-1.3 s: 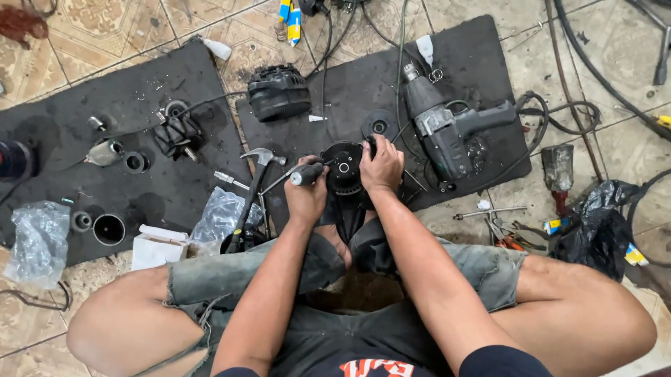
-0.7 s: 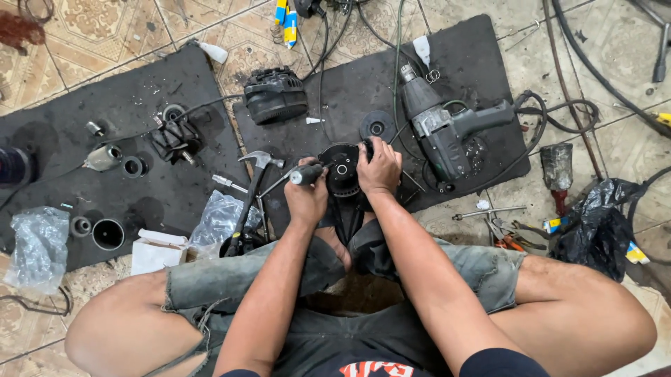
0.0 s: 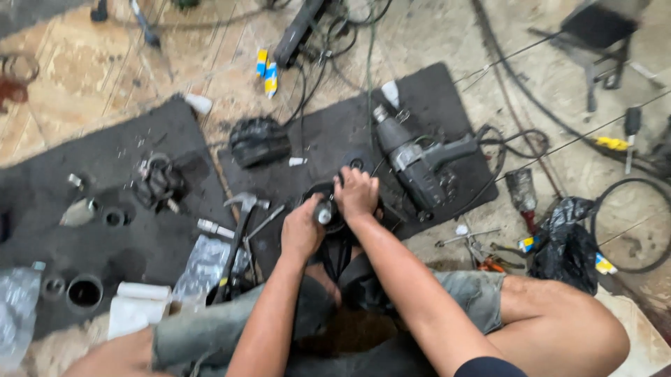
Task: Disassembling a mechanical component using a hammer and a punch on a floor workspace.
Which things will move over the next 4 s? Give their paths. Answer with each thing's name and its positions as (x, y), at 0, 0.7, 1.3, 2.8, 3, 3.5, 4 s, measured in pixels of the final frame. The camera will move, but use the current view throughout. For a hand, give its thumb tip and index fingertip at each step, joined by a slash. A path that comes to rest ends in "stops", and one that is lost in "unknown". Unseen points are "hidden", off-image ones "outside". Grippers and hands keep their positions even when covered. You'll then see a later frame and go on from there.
claw hammer with black handle: (235, 243) (235, 243) (253, 213) (274, 277) (262, 224) (292, 291) (258, 222)
black-handled punch driver with metal cap: (324, 213) (321, 206) (322, 197) (316, 199) (311, 192) (310, 197) (314, 193)
left hand: (315, 224)/(322, 197) (319, 209)/(320, 197) (259, 224)/(251, 222) (250, 280)/(248, 272) (254, 248)/(239, 253) (255, 278)/(254, 274) (243, 258)/(240, 250)
right hand: (335, 180)/(342, 177) (307, 207)/(306, 199) (303, 197)/(313, 193) (298, 198)/(310, 196) (297, 198)/(305, 187) (291, 195)/(306, 194) (295, 196)/(307, 183)

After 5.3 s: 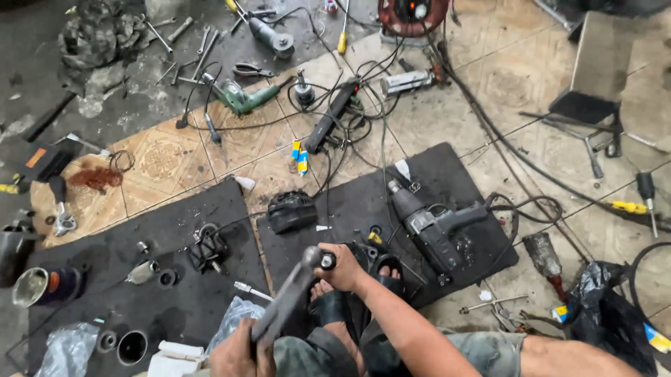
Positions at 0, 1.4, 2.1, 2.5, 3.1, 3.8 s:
claw hammer with black handle: (283, 301) (299, 274) (281, 298) (284, 294) (295, 296) (305, 348)
left hand: (266, 335)/(261, 326) (295, 307)/(285, 303) (276, 328)/(262, 332) (279, 322)/(263, 332) (284, 331)/(268, 335) (263, 353)/(267, 341)
right hand: (318, 272)/(319, 262) (317, 257)/(323, 236) (317, 270)/(321, 260) (317, 259)/(324, 254) (314, 266)/(323, 262) (318, 263)/(324, 260)

